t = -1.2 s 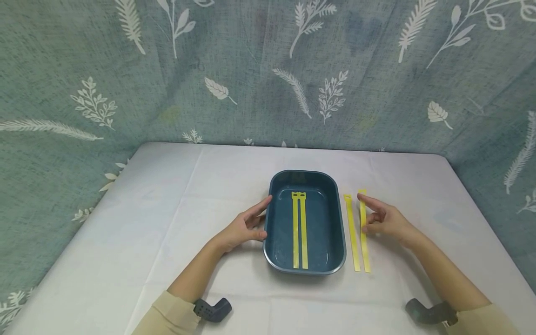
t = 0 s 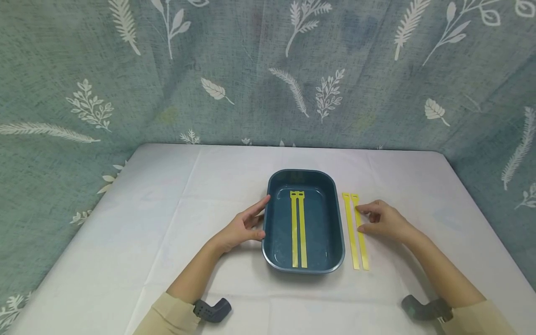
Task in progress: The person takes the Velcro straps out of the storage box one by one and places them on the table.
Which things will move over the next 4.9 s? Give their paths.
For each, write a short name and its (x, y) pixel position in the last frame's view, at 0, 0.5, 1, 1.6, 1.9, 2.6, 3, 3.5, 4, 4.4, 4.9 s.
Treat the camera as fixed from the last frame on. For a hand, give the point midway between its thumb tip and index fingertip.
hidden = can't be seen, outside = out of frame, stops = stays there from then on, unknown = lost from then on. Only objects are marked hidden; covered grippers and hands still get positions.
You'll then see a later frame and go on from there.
right hand: (346, 218) (346, 217) (346, 203) (339, 192) (334, 182) (305, 174) (288, 177) (279, 186) (279, 196) (281, 199) (277, 201)

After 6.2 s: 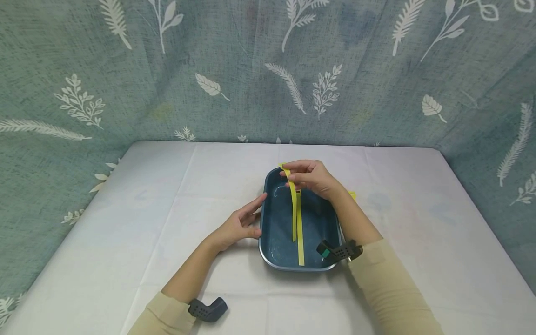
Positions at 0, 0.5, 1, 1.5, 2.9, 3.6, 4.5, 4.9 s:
yellow Velcro strap: (294, 199) (299, 178) (299, 181) (305, 175) (357, 185) (371, 214) (376, 230) (373, 228)
right hand: (275, 171) (282, 160) (279, 163) (287, 157) (336, 163) (349, 193) (353, 205) (354, 206)

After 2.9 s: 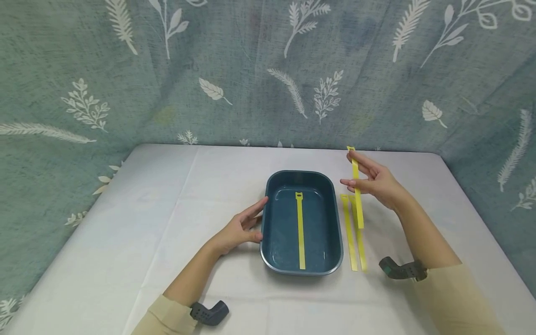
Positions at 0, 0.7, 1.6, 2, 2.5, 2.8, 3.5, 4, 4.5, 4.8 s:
yellow Velcro strap: (358, 189) (372, 217) (377, 234) (374, 231) (369, 232) stops
right hand: (337, 167) (350, 197) (354, 208) (355, 209) (352, 210) (352, 213) stops

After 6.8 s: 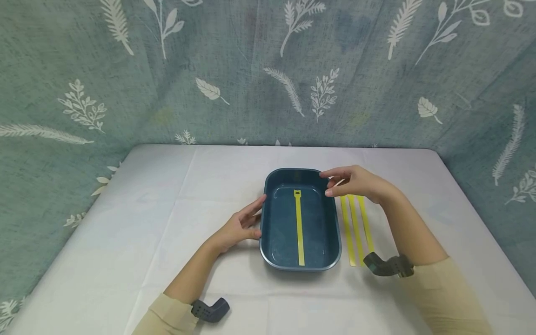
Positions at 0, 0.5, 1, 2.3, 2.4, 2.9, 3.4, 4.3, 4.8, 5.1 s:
yellow Velcro strap: (300, 227) (300, 227) (300, 227) (290, 228) (289, 228) (286, 219) (295, 220) (291, 214) (296, 204) (308, 201)
right hand: (313, 185) (292, 182) (284, 196) (275, 202) (274, 201) (271, 193) (269, 191) (268, 191) (276, 176) (289, 169)

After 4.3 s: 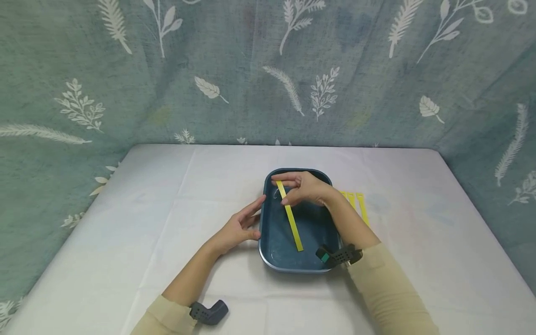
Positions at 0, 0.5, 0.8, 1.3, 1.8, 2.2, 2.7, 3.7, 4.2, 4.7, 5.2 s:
yellow Velcro strap: (290, 215) (295, 204) (307, 202) (322, 199) (342, 198) (360, 204) (381, 211) (386, 231) (380, 231) stops
right hand: (267, 191) (276, 176) (288, 169) (303, 167) (323, 164) (340, 170) (361, 179) (367, 202) (361, 203) (360, 207) (361, 210)

